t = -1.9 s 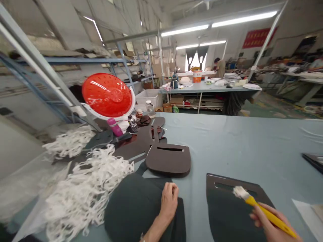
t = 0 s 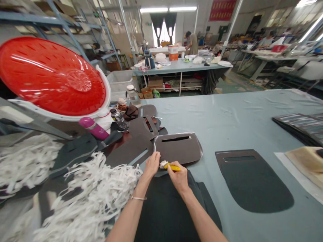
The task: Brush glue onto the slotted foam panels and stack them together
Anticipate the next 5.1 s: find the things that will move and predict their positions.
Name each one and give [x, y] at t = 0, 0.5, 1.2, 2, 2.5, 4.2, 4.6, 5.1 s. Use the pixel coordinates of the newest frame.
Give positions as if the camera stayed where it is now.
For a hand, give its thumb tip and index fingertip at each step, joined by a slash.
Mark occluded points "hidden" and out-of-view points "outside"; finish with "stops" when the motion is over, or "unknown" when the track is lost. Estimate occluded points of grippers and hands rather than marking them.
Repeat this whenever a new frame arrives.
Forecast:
yellow glue brush: [170, 167] [191, 146] [164, 139] [217, 157] [217, 151] outside [321, 202] [301, 180]
slotted gray foam panel: [178, 149] [178, 149] [178, 149] [176, 150] [174, 149] [237, 212] [250, 199] [250, 188]
left hand: [159, 153]/[161, 153] [173, 158]/[172, 153] [174, 161]/[173, 155] [185, 152]/[184, 153] [205, 144]/[200, 145] [233, 199]/[224, 189] [236, 189]/[226, 185] [237, 184]/[230, 182]
right hand: [172, 166]/[171, 168] [190, 146]/[190, 146] [167, 139]/[166, 138] [215, 158]/[213, 155] [212, 151]/[208, 149] outside [307, 201]/[304, 199] [293, 183]/[291, 180]

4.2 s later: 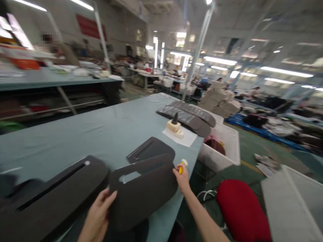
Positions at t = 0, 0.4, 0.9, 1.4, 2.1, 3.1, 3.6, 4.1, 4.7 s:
yellow glue brush: [182, 168] [173, 145] [169, 139] stops
slotted gray foam panel: [143, 192] [157, 166] [160, 157] stops
left hand: [117, 192]/[114, 190] [137, 176]/[132, 179] [143, 170]/[139, 172] [141, 171]/[138, 172] [141, 171]/[138, 174] [140, 169]/[139, 170] stops
right hand: [174, 169]/[176, 168] [169, 149]/[169, 148] [168, 143]/[167, 142] stops

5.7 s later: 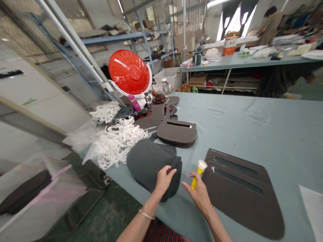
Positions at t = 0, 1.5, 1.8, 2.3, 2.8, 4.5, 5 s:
yellow glue brush: [198, 175] outside [304, 217] [294, 204] [282, 173] outside outside
dark green fabric piece: [151, 163] [237, 214] [237, 215] [236, 207] [232, 178] [233, 164] [233, 164]
left hand: [174, 169]/[174, 170] [211, 187]/[209, 177] [209, 174]/[203, 166] [210, 172]/[206, 165] [212, 155]/[208, 147] unknown
right hand: [189, 181]/[193, 178] outside/[289, 236] [279, 208]/[286, 208] [276, 202]/[280, 199] [266, 177]/[267, 173] outside outside

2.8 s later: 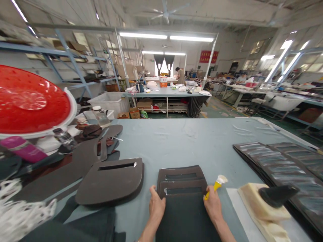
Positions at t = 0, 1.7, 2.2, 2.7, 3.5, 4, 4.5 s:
yellow glue brush: [215, 188] outside outside [186, 230] [81, 162] [136, 167] [54, 211]
dark green fabric piece: [186, 218] [184, 196] stops
right hand: [208, 197]/[207, 192] outside outside [183, 231]/[186, 225] [77, 162]/[82, 161] [135, 168]/[137, 169] [51, 210]/[55, 209]

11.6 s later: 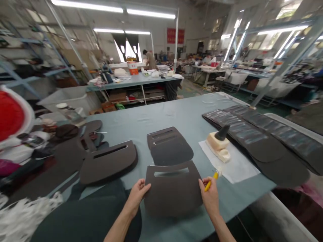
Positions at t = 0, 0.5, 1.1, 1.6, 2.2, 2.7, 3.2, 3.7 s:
yellow glue brush: [211, 182] [196, 143] [195, 142] [194, 142] stops
slotted gray foam panel: [173, 189] [172, 153] stops
left hand: [150, 183]/[149, 182] [157, 156]/[153, 159] [156, 155]/[152, 157] [153, 157]/[151, 157] [154, 157]/[151, 158] [154, 157]/[151, 158] [154, 157]/[151, 158] [154, 157]/[154, 156]
right hand: [201, 179]/[205, 180] [191, 145]/[192, 146] [190, 145]/[190, 145] [190, 145]/[190, 144] [191, 146]/[190, 144] [191, 146]/[190, 143] [190, 145]/[190, 144] [189, 145]/[190, 143]

